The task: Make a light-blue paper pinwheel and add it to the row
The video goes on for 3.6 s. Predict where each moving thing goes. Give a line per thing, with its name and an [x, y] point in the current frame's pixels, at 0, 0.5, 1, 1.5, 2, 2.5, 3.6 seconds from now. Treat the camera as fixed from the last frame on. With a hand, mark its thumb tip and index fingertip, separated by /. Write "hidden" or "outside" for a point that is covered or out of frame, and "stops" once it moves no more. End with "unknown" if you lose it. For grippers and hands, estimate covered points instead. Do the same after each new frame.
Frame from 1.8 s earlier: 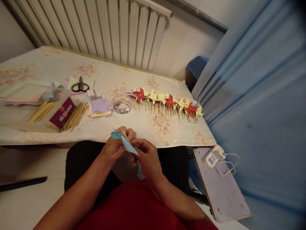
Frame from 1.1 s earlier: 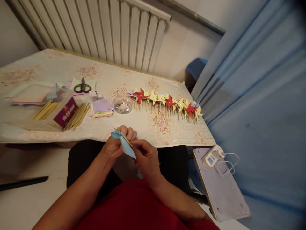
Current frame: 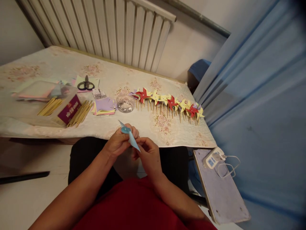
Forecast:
light-blue paper pinwheel on a stick: [129, 135] [137, 130] [136, 130] [133, 129] [132, 129] [132, 127] [135, 128]
left hand: [133, 134]/[128, 136] [140, 132]/[139, 138] [138, 130]/[135, 130] [135, 129]/[133, 128] stops
right hand: [133, 144]/[134, 143] [137, 140]/[139, 141] [137, 145]/[138, 144] [138, 149]/[139, 150] [139, 149]/[140, 150] [142, 150]/[140, 151] [143, 149]/[143, 150]

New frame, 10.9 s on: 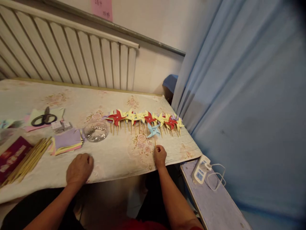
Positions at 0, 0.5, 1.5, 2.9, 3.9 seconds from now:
light-blue paper pinwheel on a stick: [153, 131] [153, 131] [153, 131] [126, 119] [126, 119]
right hand: [156, 148]/[155, 148] [156, 149]/[155, 148] [156, 149]/[154, 148] [129, 136]/[127, 134] [129, 134]/[127, 133]

